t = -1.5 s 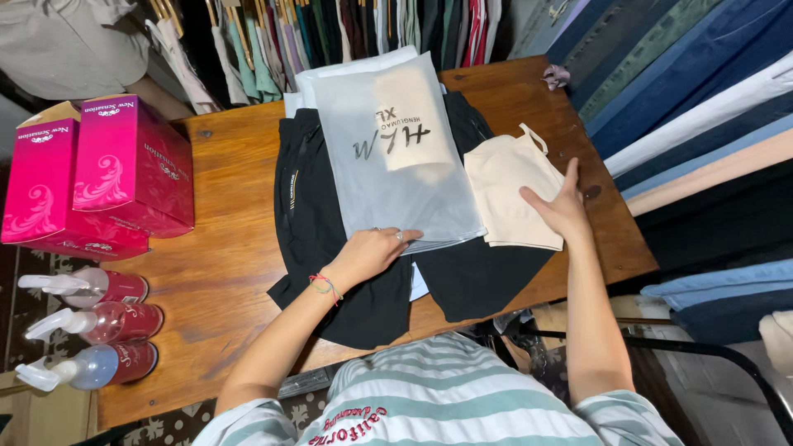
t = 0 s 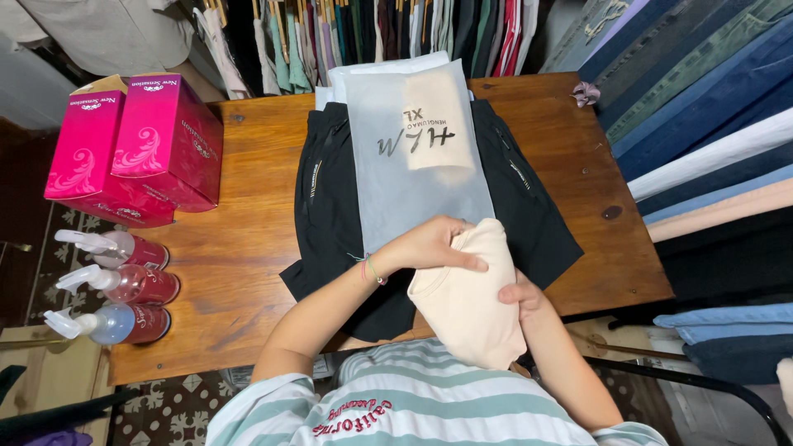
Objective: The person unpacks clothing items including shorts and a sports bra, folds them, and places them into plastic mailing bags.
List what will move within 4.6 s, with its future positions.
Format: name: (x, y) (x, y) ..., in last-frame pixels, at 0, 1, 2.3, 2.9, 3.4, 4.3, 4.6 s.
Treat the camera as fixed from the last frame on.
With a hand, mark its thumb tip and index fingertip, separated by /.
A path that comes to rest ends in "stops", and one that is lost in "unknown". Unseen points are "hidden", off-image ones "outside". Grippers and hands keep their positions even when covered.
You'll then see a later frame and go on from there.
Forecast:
frosted HLM zip bag: (415, 155) (421, 156) (430, 166) (421, 172) (421, 172) (433, 187) (468, 178)
beige sports bra: (471, 295) (464, 269) (413, 167) (413, 167) (413, 167) (421, 175) (463, 165)
left hand: (484, 276)/(483, 259) (446, 234)/(445, 230) (400, 269)/(429, 252) (490, 272)/(491, 250) (478, 260)/(469, 264) (416, 197)/(376, 170) (459, 188)/(431, 154)
right hand: (490, 310)/(470, 268) (469, 248)/(459, 249) (504, 280)/(489, 271) (496, 251)/(490, 251) (497, 256)/(490, 260) (458, 188)/(484, 156) (497, 189)/(521, 153)

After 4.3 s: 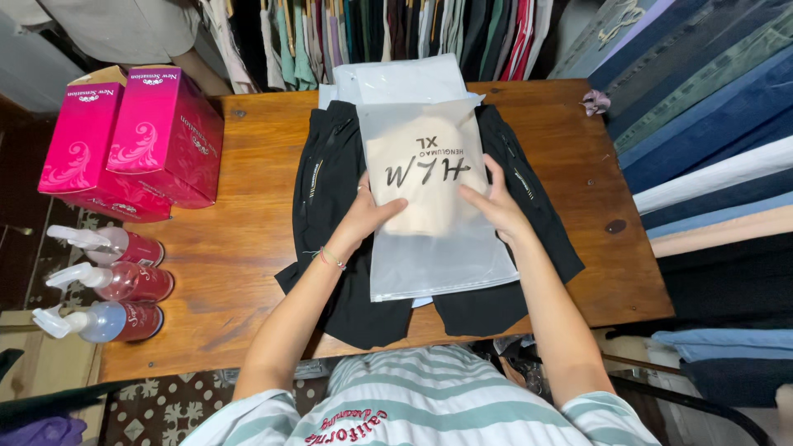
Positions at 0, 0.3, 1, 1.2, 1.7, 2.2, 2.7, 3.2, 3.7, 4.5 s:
frosted HLM zip bag: (431, 198) (468, 192) (586, 200) (585, 199) (582, 208) stops
beige sports bra: (421, 181) (464, 173) (576, 185) (576, 182) (582, 187) stops
black drawstring shorts: (421, 223) (421, 223) (421, 223) (421, 223) (421, 223) (368, 235) (376, 262) (396, 237) (405, 226) (402, 210)
left hand: (415, 204)/(376, 174) (458, 198)/(433, 160) (434, 229)/(437, 191) (430, 207)/(422, 172) (393, 156)/(388, 122) (396, 179)/(385, 149) (421, 168)/(416, 142) unknown
right hand: (458, 197)/(486, 164) (498, 198)/(525, 163) (618, 207)/(625, 173) (619, 205)/(626, 176) (422, 162)/(420, 121) (396, 171)/(414, 154) (496, 149)/(501, 94) unknown

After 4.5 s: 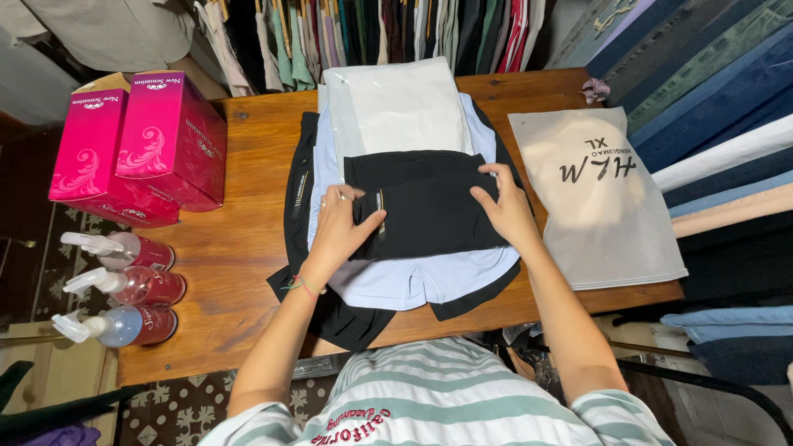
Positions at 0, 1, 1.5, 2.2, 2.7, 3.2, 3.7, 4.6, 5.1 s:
black drawstring shorts: (421, 204) (485, 227) (535, 249) (513, 270) (452, 275) (449, 255) (429, 218) (405, 177) (405, 177)
clear plastic bag with white backing: (396, 118) (396, 118) (396, 118) (408, 141) (414, 140) (440, 164) (411, 173) (405, 171) (395, 185)
left hand: (388, 226)/(368, 211) (455, 213)/(461, 224) (422, 238)/(423, 221) (413, 231)/(412, 226) (424, 203)/(426, 194) (458, 226)/(462, 219) (445, 244)/(459, 237) (410, 270)/(423, 258) (474, 274)/(468, 274)
right hand: (472, 200)/(482, 179) (492, 225)/(489, 208) (580, 235)/(533, 221) (550, 263)/(519, 250) (457, 273)/(453, 250) (448, 223)/(449, 219) (452, 222)/(453, 222) (506, 257)/(495, 239) (482, 270)/(478, 270)

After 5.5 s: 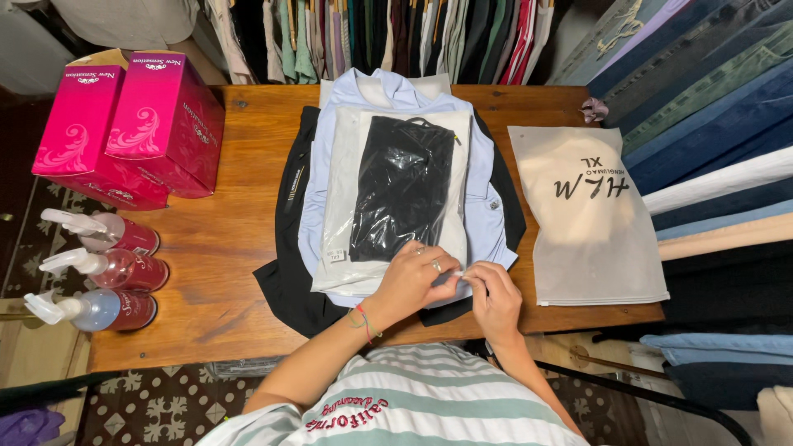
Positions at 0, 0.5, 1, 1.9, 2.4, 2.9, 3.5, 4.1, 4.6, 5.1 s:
black drawstring shorts: (403, 188) (417, 194) (420, 202) (577, 195) (580, 205) stops
clear plastic bag with white backing: (394, 198) (417, 199) (416, 212) (584, 208) stops
lavender sports bra: (384, 102) (384, 102) (384, 102) (384, 102) (384, 102) (384, 102) (384, 102) (390, 136) (393, 233) (398, 211)
left hand: (460, 278)/(457, 275) (379, 280)/(374, 279) (395, 240)/(349, 197) (419, 265)/(408, 222) (410, 267)/(398, 228) (398, 208)/(390, 177) (351, 225)/(373, 187) (312, 141)/(310, 128) (386, 194)/(383, 172) (389, 175)/(387, 143)
right hand: (471, 276)/(467, 280) (516, 270)/(511, 277) (452, 224)/(479, 197) (612, 211)/(623, 177) (517, 203)/(532, 178) (493, 179)/(492, 175) (486, 171)/(456, 158) (508, 119)/(499, 117) (473, 183)/(467, 171) (450, 196)/(460, 152)

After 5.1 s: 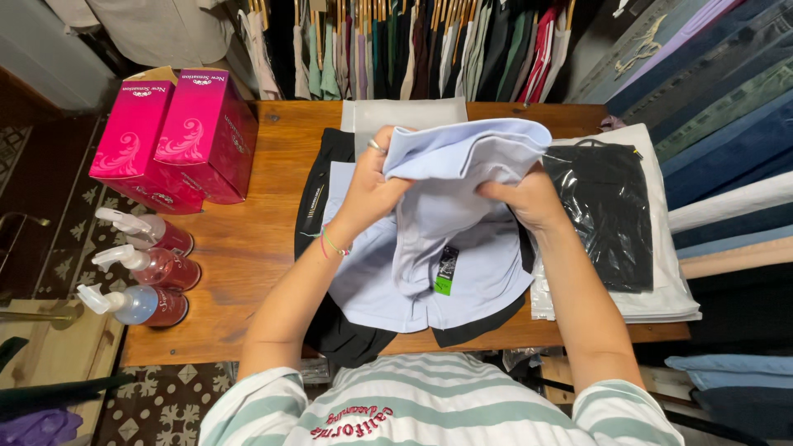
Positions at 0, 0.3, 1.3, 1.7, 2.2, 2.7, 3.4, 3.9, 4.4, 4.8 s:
lavender sports bra: (456, 180) (457, 219) (450, 268) (538, 268) (562, 267) (556, 261) (571, 250) (498, 227) (478, 246) (482, 236)
lavender shorts: (421, 266) (421, 266) (421, 266) (437, 226) (480, 221) (493, 228) (501, 262) (476, 279) (471, 255) (473, 244)
left hand: (419, 178)/(418, 148) (413, 227)/(421, 207) (418, 251)/(409, 224) (355, 239)/(328, 223) (507, 235)/(505, 206) (465, 258)/(436, 232) (447, 272)/(460, 243) (445, 231)/(472, 202) (447, 219)/(460, 197) (464, 324)/(483, 319)
right hand: (475, 201)/(485, 159) (477, 252)/(485, 225) (470, 273)/(463, 258) (569, 275)/(551, 257) (599, 281)/(584, 253) (593, 277)/(576, 253) (608, 271)/(593, 249) (513, 244)/(499, 242) (489, 235)/(483, 239) (497, 266)/(490, 261)

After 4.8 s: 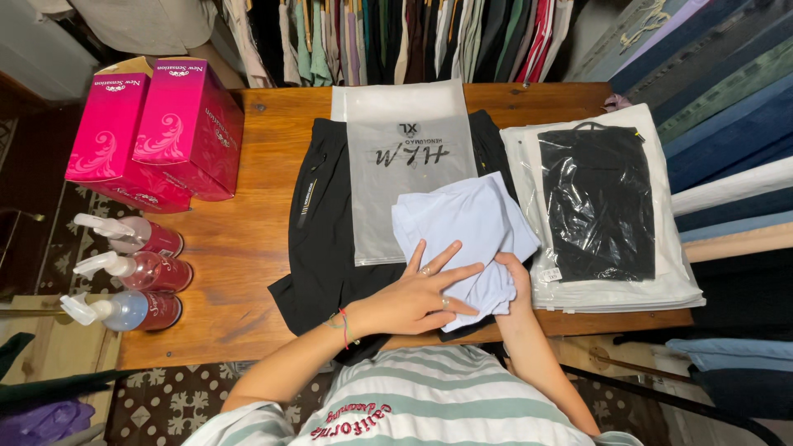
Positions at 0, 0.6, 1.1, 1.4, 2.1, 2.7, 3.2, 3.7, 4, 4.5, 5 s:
lavender sports bra: (477, 229) (479, 259) (486, 270) (531, 269) (454, 273) (426, 281) (431, 273) (437, 260) (437, 260) (434, 248) (429, 243)
lavender shorts: (461, 254) (468, 275) (477, 288) (522, 283) (444, 287) (424, 297) (426, 289) (433, 279) (431, 275) (433, 266) (430, 264)
frosted HLM zip bag: (409, 171) (409, 171) (409, 171) (412, 171) (412, 170) (414, 160) (429, 158) (415, 158) (412, 154) (412, 151) (419, 154)
left hand: (457, 325)/(477, 320) (455, 279)/(437, 241) (473, 267)/(461, 238) (434, 272)/(426, 252) (424, 252)/(423, 244) (455, 219)/(449, 217) (409, 232)/(420, 222) (402, 251)/(407, 243) (405, 236)/(414, 222) (401, 240)/(423, 225) (384, 243)/(383, 238)
right hand: (493, 260)/(485, 254) (531, 270)/(515, 241) (514, 281)/(494, 261) (548, 279)/(521, 259) (479, 284)/(481, 257) (460, 277)/(443, 232) (458, 267)/(464, 241) (459, 259)/(474, 233) (449, 268)/(439, 254) (406, 243)/(414, 235) (483, 262)/(484, 247)

